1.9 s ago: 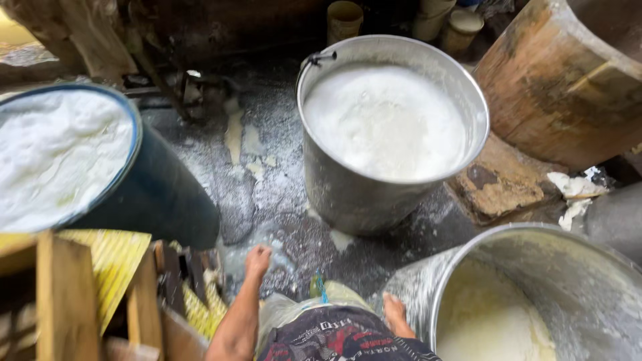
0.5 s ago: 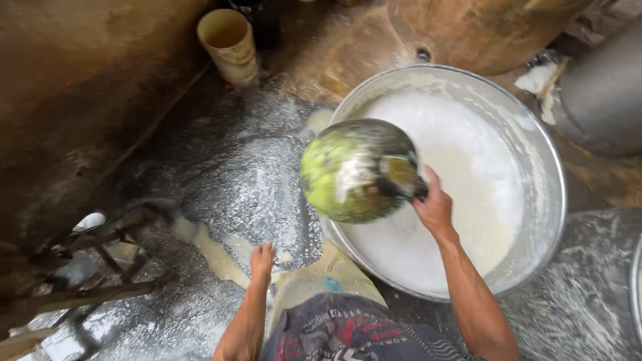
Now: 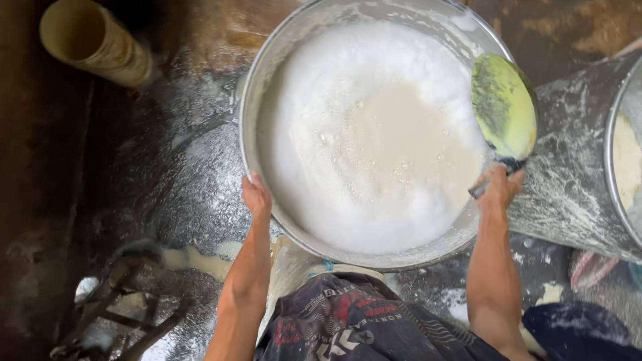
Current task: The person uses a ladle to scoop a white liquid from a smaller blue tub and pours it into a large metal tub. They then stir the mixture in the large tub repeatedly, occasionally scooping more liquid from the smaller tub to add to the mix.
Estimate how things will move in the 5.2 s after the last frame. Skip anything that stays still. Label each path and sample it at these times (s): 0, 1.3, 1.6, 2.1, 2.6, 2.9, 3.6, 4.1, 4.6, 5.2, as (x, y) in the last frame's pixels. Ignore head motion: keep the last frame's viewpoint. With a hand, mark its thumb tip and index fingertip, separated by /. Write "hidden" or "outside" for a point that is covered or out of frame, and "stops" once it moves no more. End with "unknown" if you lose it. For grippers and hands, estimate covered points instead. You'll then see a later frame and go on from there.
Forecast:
large yellow-green ladle with a short dark handle: (504, 112) (356, 92) (399, 133) (446, 171) (399, 94) (348, 76) (383, 138) (427, 180) (389, 116) (344, 90)
left hand: (255, 168)/(255, 175) (255, 175)/(251, 185) (257, 171)/(252, 173) (258, 169)/(252, 173) (253, 175)/(251, 184) (250, 178)/(245, 189) (252, 168)/(248, 175) (256, 168)/(252, 175) (253, 174)/(250, 184) (250, 176)/(244, 187)
right hand: (495, 163)/(518, 156) (369, 118)/(381, 101) (409, 158)/(427, 141) (448, 205)/(456, 201) (394, 125)/(393, 130) (364, 93)/(370, 92) (397, 157)/(410, 143) (437, 213)/(445, 209) (386, 147)/(384, 153) (351, 110)/(363, 92)

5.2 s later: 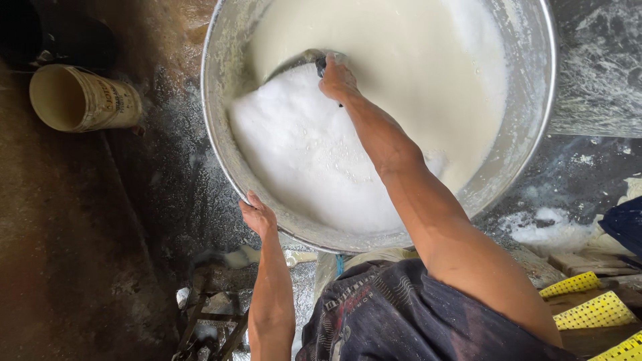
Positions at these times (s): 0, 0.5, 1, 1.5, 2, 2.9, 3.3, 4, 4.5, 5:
large yellow-green ladle with a short dark handle: (303, 64) (379, 89) (441, 124) (368, 44) (309, 54) (434, 135) (416, 113) (314, 41) (364, 105) (420, 159)
left hand: (249, 189)/(251, 198) (247, 179)/(247, 182) (253, 181)/(254, 185) (252, 186)/(251, 193) (251, 187)/(255, 199) (276, 167)/(273, 155) (287, 170)/(283, 162) (276, 175)/(273, 170) (278, 170)/(273, 165) (285, 173)/(280, 163)
right hand: (324, 78)/(330, 50) (406, 107)/(414, 82) (457, 159)/(467, 149) (378, 81)/(378, 88) (335, 66)/(341, 48) (444, 172)/(455, 165) (410, 151)/(409, 158) (340, 58)/(349, 53) (381, 132)/(391, 110) (428, 196)/(440, 190)

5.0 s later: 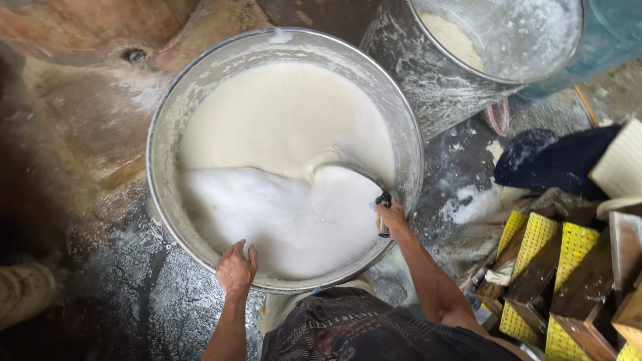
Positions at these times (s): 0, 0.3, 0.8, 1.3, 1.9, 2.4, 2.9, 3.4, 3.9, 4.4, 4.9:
large yellow-green ladle with a short dark handle: (353, 183) (322, 158) (231, 122) (257, 158) (330, 198) (383, 231) outside outside outside (437, 257) (473, 185)
left hand: (251, 246)/(242, 241) (252, 247)/(244, 243) (252, 255)/(241, 252) (250, 248)/(238, 245) (255, 236)/(248, 233) (248, 235)/(240, 227) (370, 308)/(374, 297) (388, 309)/(387, 300) (348, 276)/(344, 263) (314, 239)/(307, 226) (326, 221)/(322, 213)
right hand: (374, 207)/(380, 199) (338, 186)/(340, 192) (258, 131)/(264, 131) (274, 166)/(275, 153) (336, 218)/(347, 193) (410, 322)/(429, 295) outside outside outside (445, 320)/(440, 326) (455, 254)/(455, 251)

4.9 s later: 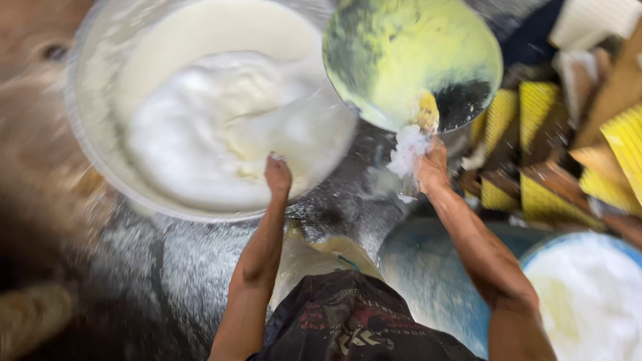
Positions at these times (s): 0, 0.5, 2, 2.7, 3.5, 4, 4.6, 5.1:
large yellow-green ladle with a short dark handle: (413, 64) outside (380, 118) (596, 233) (585, 290) (460, 171) (361, 66) (275, 22)
left hand: (280, 149)/(276, 144) (358, 195)/(360, 183) (296, 194)/(289, 177) (373, 215)/(375, 198) (367, 204)/(365, 187) (267, 181)/(258, 167) (227, 179)/(215, 174) (228, 186)/(219, 183)
right hand: (414, 142)/(415, 139) (588, 360)/outside (397, 177)/(398, 183) (547, 271)/(557, 269) (552, 323)/(538, 321) (460, 219)/(453, 228) (381, 125)/(382, 126) (301, 49)/(303, 45)

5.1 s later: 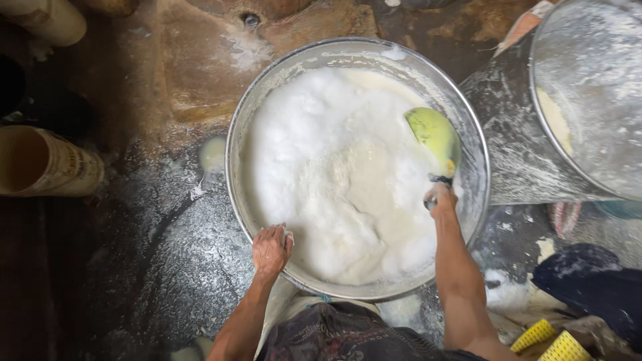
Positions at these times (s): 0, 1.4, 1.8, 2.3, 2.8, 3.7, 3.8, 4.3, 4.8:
large yellow-green ladle with a short dark handle: (433, 143) (350, 157) (411, 183) (401, 167) (321, 113) (371, 174) (388, 183) (406, 182) (337, 117)
right hand: (435, 178)/(439, 176) (365, 180)/(374, 150) (425, 215)/(437, 194) (399, 198)/(399, 201) (346, 132)/(350, 127) (390, 197)/(402, 174) (404, 207)/(416, 189) (406, 219)/(407, 215) (350, 142)/(354, 140)

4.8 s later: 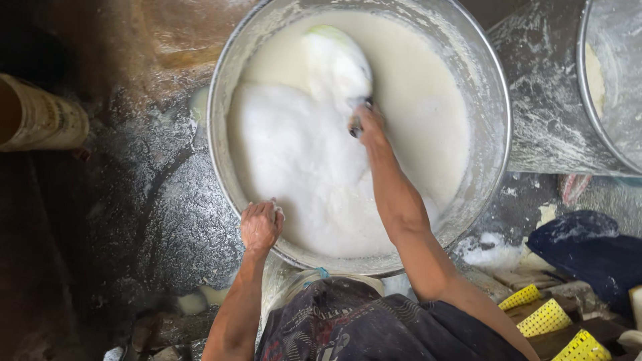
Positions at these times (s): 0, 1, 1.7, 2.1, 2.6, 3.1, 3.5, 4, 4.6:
large yellow-green ladle with a short dark handle: (339, 68) (382, 136) (401, 133) (326, 73) (317, 106) (388, 142) (410, 168) (356, 100) (311, 109)
left hand: (277, 209)/(274, 201) (274, 198)/(271, 191) (277, 203)/(273, 194) (275, 202)/(271, 195) (272, 196)/(268, 188) (274, 194)/(270, 185) (274, 198)/(271, 190) (272, 207)/(270, 200) (269, 206)/(267, 200)
right hand: (353, 100)/(358, 98) (397, 164)/(416, 132) (400, 171)/(408, 172) (350, 101)/(354, 92) (337, 129)/(344, 90) (402, 170)/(422, 140) (422, 204)/(432, 193) (365, 136)/(370, 135) (328, 134)/(339, 98)

